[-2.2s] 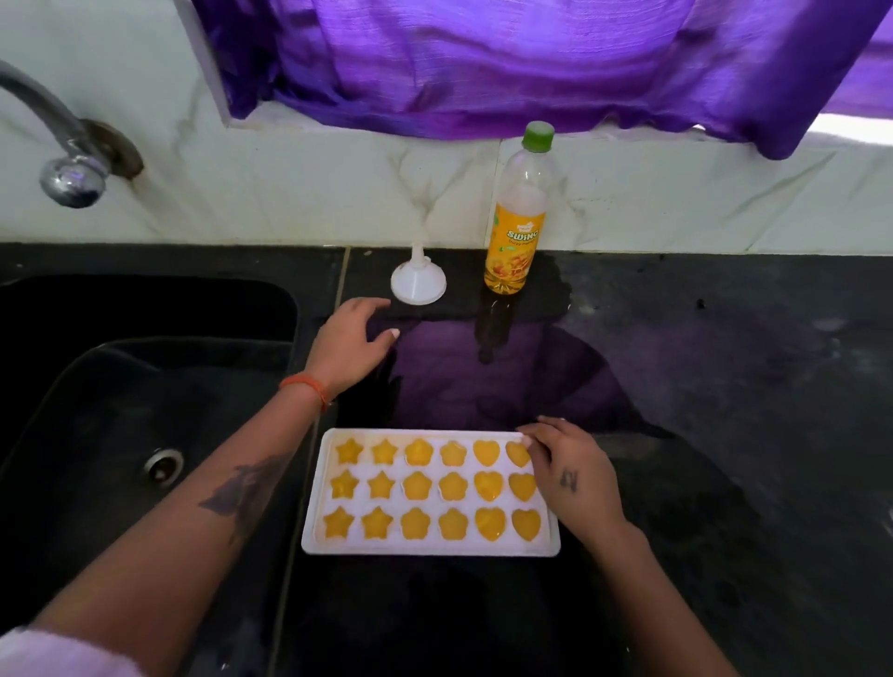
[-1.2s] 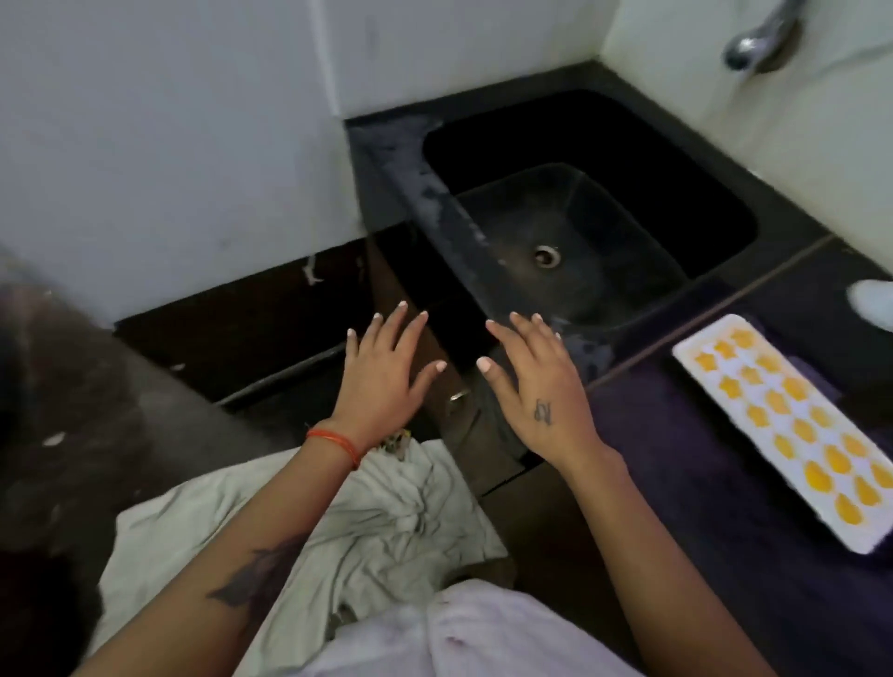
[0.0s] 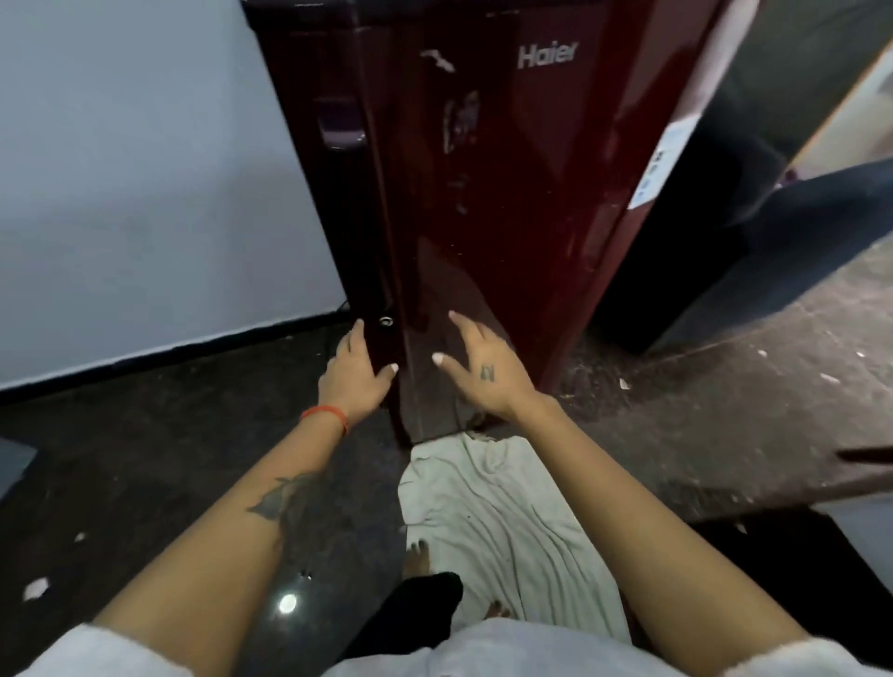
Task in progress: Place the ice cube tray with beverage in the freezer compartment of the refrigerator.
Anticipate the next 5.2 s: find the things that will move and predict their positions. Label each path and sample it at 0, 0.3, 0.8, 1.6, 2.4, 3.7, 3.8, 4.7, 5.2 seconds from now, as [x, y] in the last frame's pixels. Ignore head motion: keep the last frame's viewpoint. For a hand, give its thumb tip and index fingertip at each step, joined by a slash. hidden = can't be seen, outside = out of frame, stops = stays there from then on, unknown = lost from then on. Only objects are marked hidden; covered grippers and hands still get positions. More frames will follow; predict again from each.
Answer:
maroon refrigerator door: [488, 202] [488, 202] [496, 181] [548, 261] [728, 329] [755, 255] [730, 290] stops
left hand: [394, 365]/[356, 320] [362, 310]/[316, 270] [371, 285]/[338, 252] [482, 434]/[434, 390] [756, 434]/[767, 348] outside outside unknown
right hand: [435, 354]/[452, 309] [348, 248]/[386, 204] [352, 236]/[383, 218] [498, 470]/[517, 446] [727, 532]/[795, 491] outside outside unknown

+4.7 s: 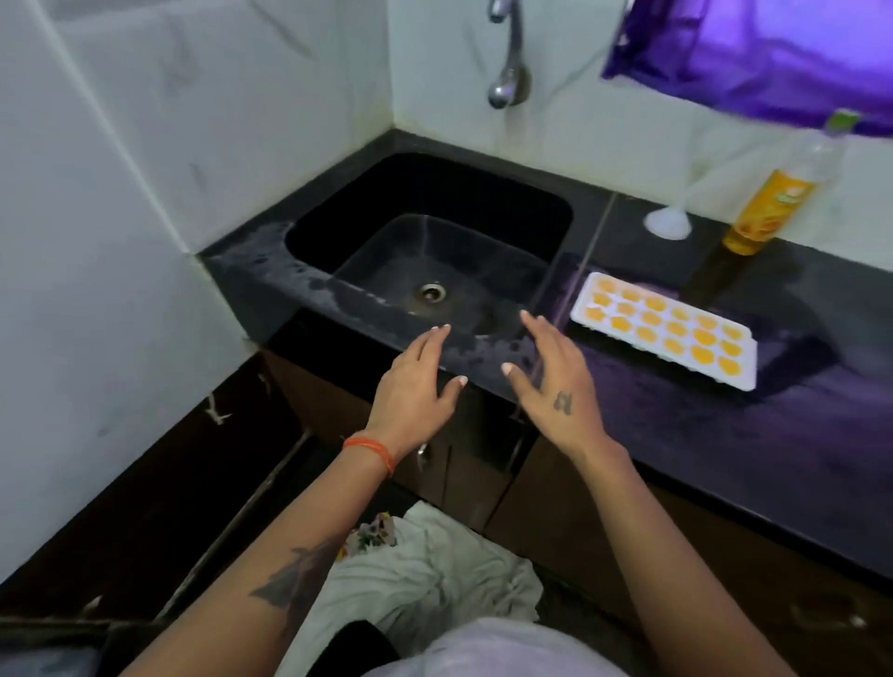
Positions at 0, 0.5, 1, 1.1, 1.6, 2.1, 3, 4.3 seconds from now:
white ice cube tray: [664, 329] [664, 329] [657, 328] [654, 326] [571, 312] [396, 363] outside hidden
left hand: [462, 374]/[445, 319] [576, 327]/[557, 293] [575, 314]/[575, 312] [571, 314]/[571, 311] [494, 334]/[489, 323] [321, 440]/[308, 425] outside unknown
right hand: [505, 365]/[524, 312] [732, 362]/[781, 351] [733, 379]/[742, 377] [730, 375]/[736, 371] [654, 336]/[653, 327] [483, 346]/[477, 331] outside unknown

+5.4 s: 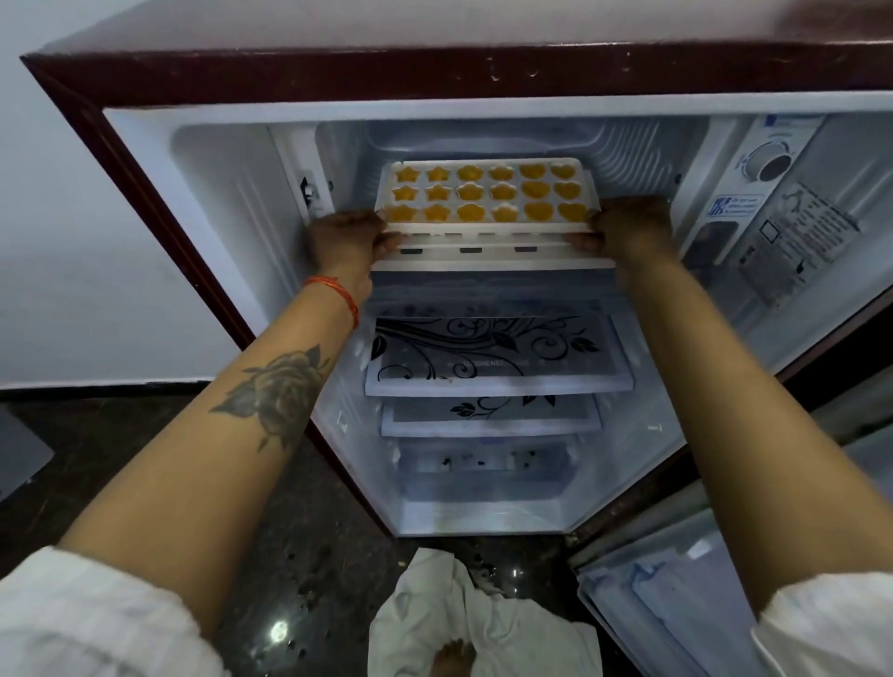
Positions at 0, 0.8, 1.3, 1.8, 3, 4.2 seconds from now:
maroon refrigerator door: [719, 565] [719, 565] [719, 565] [719, 565] outside [560, 380]
left hand: [383, 219]/[385, 217] [415, 281]/[391, 255] [620, 667]/[604, 579] outside unknown
right hand: [581, 215]/[584, 203] [594, 250]/[614, 229] outside/[839, 655] unknown

